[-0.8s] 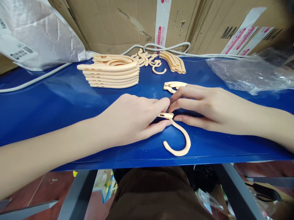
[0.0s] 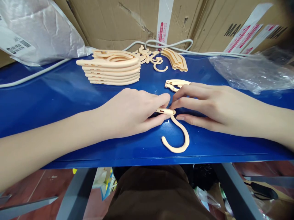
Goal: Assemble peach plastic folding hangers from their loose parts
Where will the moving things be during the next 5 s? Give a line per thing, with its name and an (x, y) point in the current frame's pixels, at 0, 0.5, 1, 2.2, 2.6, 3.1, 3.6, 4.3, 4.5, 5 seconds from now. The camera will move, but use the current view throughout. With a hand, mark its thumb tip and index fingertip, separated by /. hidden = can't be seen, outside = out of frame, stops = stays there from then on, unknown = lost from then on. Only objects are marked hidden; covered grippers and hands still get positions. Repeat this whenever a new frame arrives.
peach plastic hanger hook: (187, 135) (187, 136) (186, 137) (186, 137) (185, 138) (183, 138) (188, 136) (190, 135) (191, 136) (193, 136)
left hand: (166, 113)/(151, 116) (168, 113)/(157, 116) (168, 114)/(160, 114) (167, 115)/(153, 118) (167, 115)/(153, 119) (168, 115)/(154, 117) (166, 114)/(155, 117) (168, 114)/(157, 116) (167, 115)/(158, 115) (166, 115)/(160, 114)
right hand: (179, 117)/(171, 115) (180, 119)/(173, 114) (181, 120)/(173, 117) (182, 122)/(175, 115) (181, 123)/(173, 116) (177, 118)/(172, 115) (174, 115)/(171, 115) (175, 116)/(169, 116) (175, 114)/(170, 116) (178, 116)/(172, 116)

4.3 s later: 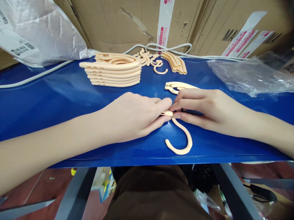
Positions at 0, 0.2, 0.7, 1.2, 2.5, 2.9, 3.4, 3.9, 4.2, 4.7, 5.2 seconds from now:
peach plastic hanger hook: (189, 136) (190, 136) (192, 137) (196, 136) (196, 138) (195, 138) (196, 139) (193, 139) (193, 140) (192, 141) (189, 141)
left hand: (168, 115)/(157, 117) (166, 116)/(158, 116) (166, 116)/(160, 115) (164, 116)/(152, 121) (166, 116)/(162, 110) (165, 117)/(161, 112) (167, 117)/(157, 118) (166, 116)/(156, 118) (167, 116)/(159, 116) (167, 115)/(162, 111) (167, 116)/(159, 116)
right hand: (174, 117)/(168, 118) (175, 115)/(169, 117) (177, 117)/(171, 117) (178, 118)/(173, 119) (179, 118)/(176, 119) (178, 120)/(174, 119) (177, 119)/(175, 119) (178, 122)/(175, 121) (178, 123)/(174, 121) (181, 122)/(176, 121) (178, 121)/(175, 121)

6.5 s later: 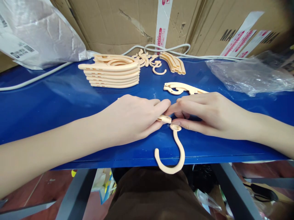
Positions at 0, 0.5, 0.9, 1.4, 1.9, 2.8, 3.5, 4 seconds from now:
left hand: (155, 119)/(151, 121) (163, 117)/(158, 117) (163, 118)/(157, 119) (162, 117)/(157, 117) (162, 119)/(159, 116) (160, 114)/(161, 112) (162, 118)/(164, 105) (158, 117)/(170, 99)
right hand: (172, 125)/(169, 120) (174, 123)/(169, 121) (173, 123)/(168, 118) (176, 124)/(172, 121) (174, 125)/(170, 121) (177, 125)/(174, 122) (180, 128)/(174, 120) (181, 125)/(175, 121)

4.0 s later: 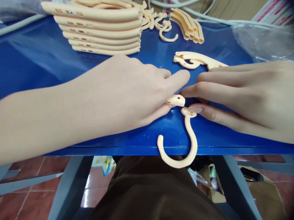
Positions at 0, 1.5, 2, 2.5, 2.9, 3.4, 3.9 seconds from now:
left hand: (162, 100)/(178, 77) (168, 100)/(176, 82) (166, 103)/(167, 94) (167, 101)/(167, 95) (165, 102)/(165, 94) (166, 104)/(166, 94) (169, 103)/(168, 93)

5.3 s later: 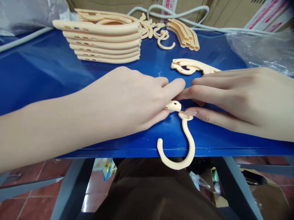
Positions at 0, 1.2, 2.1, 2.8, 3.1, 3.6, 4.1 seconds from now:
left hand: (166, 104)/(168, 94) (168, 105)/(166, 99) (172, 106)/(165, 99) (168, 107)/(165, 99) (172, 107)/(167, 97) (168, 100)/(173, 91) (169, 107)/(166, 97)

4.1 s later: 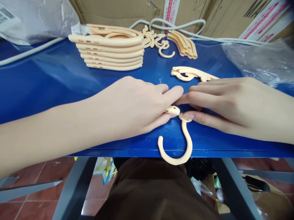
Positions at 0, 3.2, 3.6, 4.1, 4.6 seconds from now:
peach plastic hanger hook: (189, 142) (190, 142) (188, 141) (188, 142) (184, 133)
left hand: (169, 110)/(167, 101) (169, 109)/(169, 94) (181, 114)/(167, 102) (179, 115)/(166, 103) (170, 113)/(166, 101)

